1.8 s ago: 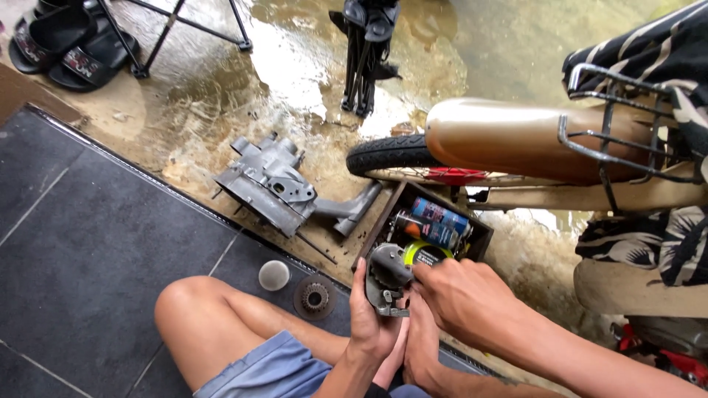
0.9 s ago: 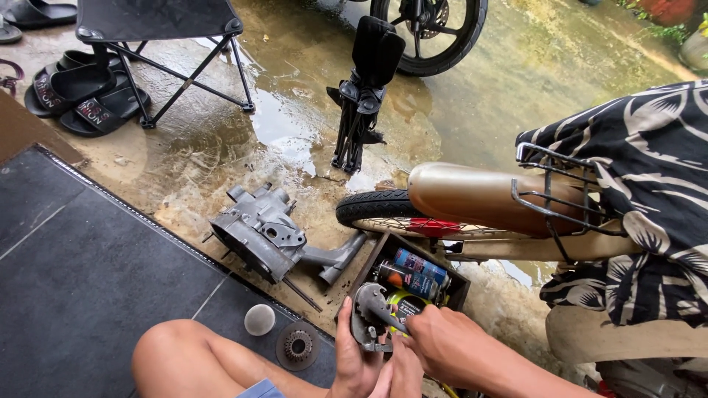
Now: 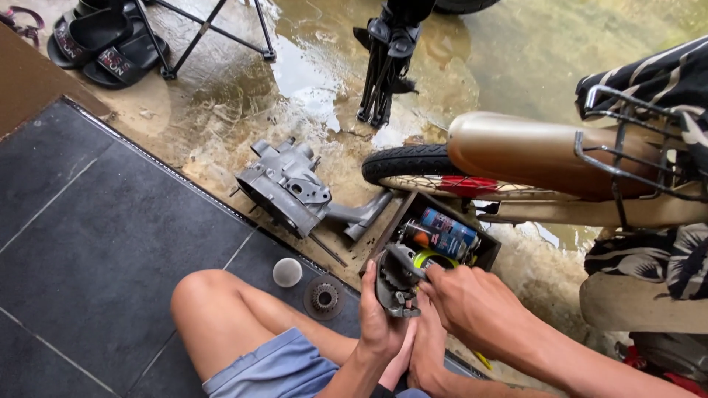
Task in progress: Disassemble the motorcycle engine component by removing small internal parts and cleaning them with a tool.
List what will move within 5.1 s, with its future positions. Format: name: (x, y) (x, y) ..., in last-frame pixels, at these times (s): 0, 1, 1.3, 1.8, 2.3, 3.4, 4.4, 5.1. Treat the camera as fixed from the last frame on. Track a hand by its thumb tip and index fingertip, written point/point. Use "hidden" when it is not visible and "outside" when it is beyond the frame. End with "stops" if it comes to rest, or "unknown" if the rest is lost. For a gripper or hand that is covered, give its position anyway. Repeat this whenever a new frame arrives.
round grey metal gear selector housing: (396, 282) (396, 284) (401, 285) (397, 286) (395, 285) (404, 298) (397, 290) (399, 290)
long black cleaning brush: (427, 279) (454, 255) (464, 247) (451, 260) (446, 274) (466, 247) (453, 271) (460, 255)
left hand: (370, 263)/(399, 252) (376, 270)/(387, 256) (383, 270)/(391, 257) (378, 272)/(387, 256) (374, 272)/(385, 257) (397, 285)/(402, 269) (381, 276)/(388, 263) (382, 278)/(389, 263)
right hand: (424, 289)/(444, 292) (425, 276)/(431, 263) (437, 265)/(446, 254) (424, 280)/(435, 277) (424, 296)/(432, 285) (437, 272)/(448, 263) (426, 291)/(445, 288) (430, 282)/(442, 276)

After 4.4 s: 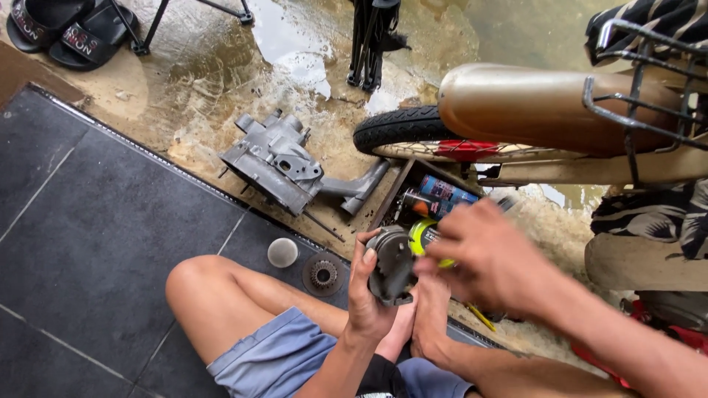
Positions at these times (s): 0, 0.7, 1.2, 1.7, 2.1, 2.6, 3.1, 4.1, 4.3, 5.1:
long black cleaning brush: (448, 243) (455, 226) (462, 209) (465, 214) (444, 248) (442, 248) (441, 252) (443, 239) (438, 252) (438, 246)
left hand: (373, 252)/(381, 238) (374, 255)/(382, 238) (382, 262)/(388, 243) (379, 260)/(385, 240) (364, 257)/(373, 239) (364, 258)/(374, 240) (360, 260)/(371, 239) (369, 262)/(373, 241) (371, 264)/(375, 242) (358, 265)/(361, 239)
right hand: (419, 266)/(440, 262) (424, 257)/(436, 249) (434, 238)/(458, 226) (441, 237)/(460, 226) (417, 279)/(434, 269) (410, 278)/(428, 269) (410, 280)/(423, 268) (414, 264)/(429, 258) (407, 279)/(428, 271) (414, 270)/(433, 264)

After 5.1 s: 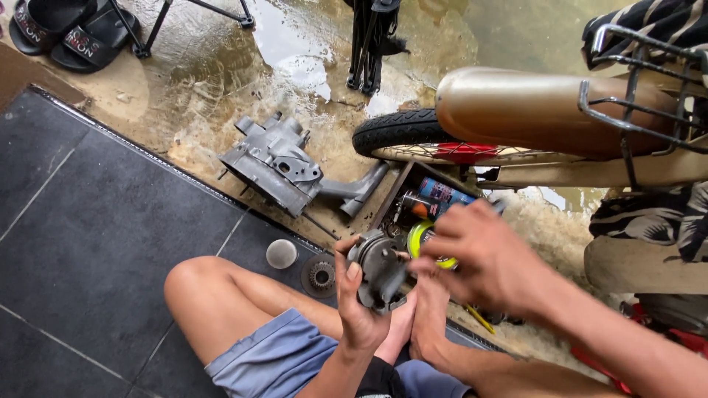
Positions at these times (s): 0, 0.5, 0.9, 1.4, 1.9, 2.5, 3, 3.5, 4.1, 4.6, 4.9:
round grey metal gear selector housing: (378, 272) (385, 273) (386, 274) (386, 275) (394, 280) (383, 270) (383, 275) stops
long black cleaning brush: (436, 249) (444, 237) (443, 233) (444, 233) (461, 230) (439, 245) (443, 239) (442, 248) (452, 235) (456, 232) (449, 240)
left hand: (356, 267)/(360, 242) (367, 267)/(372, 244) (374, 263)/(381, 244) (374, 263)/(381, 244) (380, 265)/(388, 248) (363, 259)/(373, 239) (361, 269)/(371, 246) (359, 273)/(364, 249) (359, 279)/(362, 250) (366, 282)/(367, 249) (361, 280)/(366, 245)
right hand: (412, 273)/(431, 267) (418, 270)/(425, 259) (417, 268)/(432, 253) (422, 266)/(424, 256) (427, 268)/(451, 251) (408, 280)/(423, 268) (413, 271)/(424, 261) (411, 278)/(425, 268) (420, 261)/(440, 256) (429, 253)/(446, 246) (419, 268)/(436, 265)

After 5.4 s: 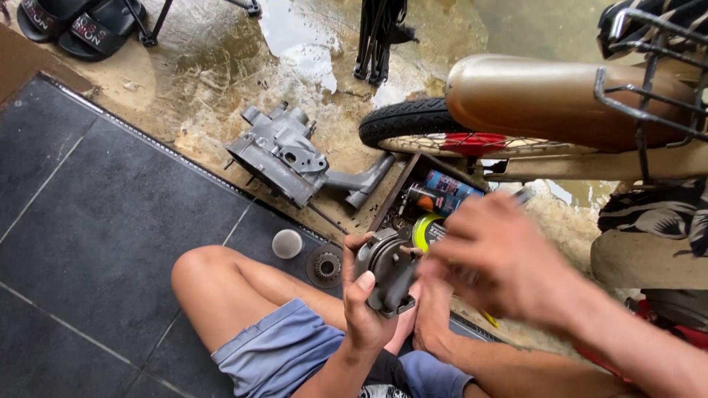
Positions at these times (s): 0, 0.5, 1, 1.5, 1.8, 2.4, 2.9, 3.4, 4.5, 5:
round grey metal gear selector housing: (385, 272) (384, 274) (385, 273) (384, 270) (383, 272) (379, 273) (385, 273) (387, 263) (358, 267) (332, 267)
long black cleaning brush: (449, 248) (454, 244) (443, 253) (444, 250) (445, 252) (440, 255) (444, 244) (449, 218) (391, 214) (364, 207)
left hand: (369, 277)/(372, 241) (365, 277)/(367, 244) (369, 275)/(372, 241) (369, 274)/(369, 240) (362, 273)/(365, 241) (355, 268)/(363, 243) (367, 263)/(376, 239) (389, 268)/(383, 237) (354, 278)/(360, 239) (324, 281)/(333, 238)
right hand: (422, 270)/(439, 267) (422, 269)/(439, 265) (410, 286)/(427, 275) (411, 284)/(422, 270) (415, 283)/(425, 269) (415, 277)/(433, 265) (409, 273)/(436, 263) (409, 263)/(414, 219) outside unknown

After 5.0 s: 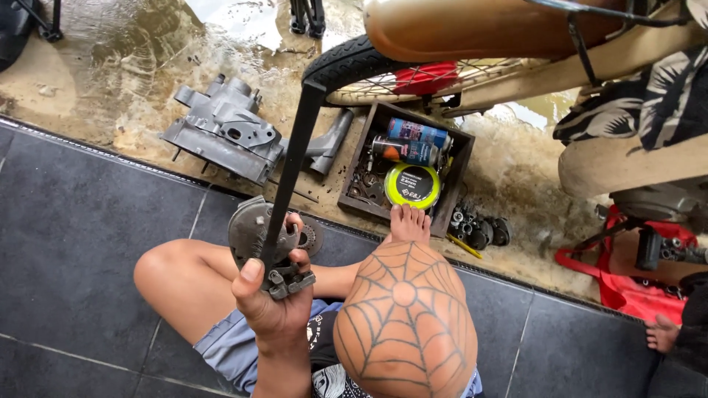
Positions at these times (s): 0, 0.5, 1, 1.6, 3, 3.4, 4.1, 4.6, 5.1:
round grey metal gear selector housing: (268, 245) (263, 251) (257, 252) (259, 254) (232, 266) (236, 264) (237, 259) (273, 260) (271, 262)
long black cleaning brush: (290, 175) (278, 174) (256, 170) (272, 171) (246, 192) (246, 192) (258, 197) (326, 236) (326, 214)
black smartphone: hidden outside (522, 347) (521, 349) (518, 315) (518, 314) (509, 314) hidden hidden
left hand: (257, 263)/(267, 214) (252, 270)/(267, 221) (244, 271)/(253, 217) (248, 275)/(259, 221) (223, 290)/(237, 235) (224, 288)/(240, 233) (232, 284)/(239, 226) (279, 280)/(260, 222) (244, 301)/(264, 222)

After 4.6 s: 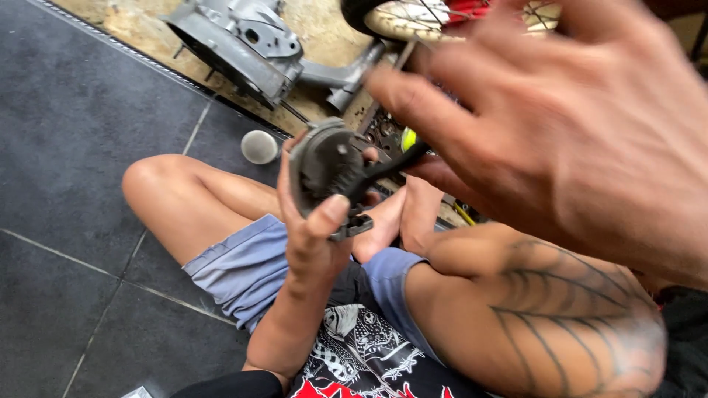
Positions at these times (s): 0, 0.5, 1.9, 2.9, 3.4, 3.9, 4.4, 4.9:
round grey metal gear selector housing: (331, 177) (328, 179) (386, 149) (381, 142) (390, 153) (404, 155) (387, 146) (393, 158)
long black cleaning brush: (412, 158) (405, 136) (475, 98) (485, 140) (489, 141) (493, 150) (493, 104) (480, 139)
left hand: (342, 199)/(317, 133) (303, 213)/(318, 136) (321, 130)/(365, 103) (417, 162)/(391, 92) (429, 173)/(399, 113) (425, 169)/(403, 112) (413, 161)/(402, 107) (378, 137)/(417, 113)
right hand: (412, 150)/(437, 111) (437, 143)/(431, 140) (487, 105)/(494, 104) (479, 150)/(482, 154) (481, 145)/(494, 158) (477, 152)/(499, 153) (496, 99)/(513, 117) (467, 147)/(492, 154)

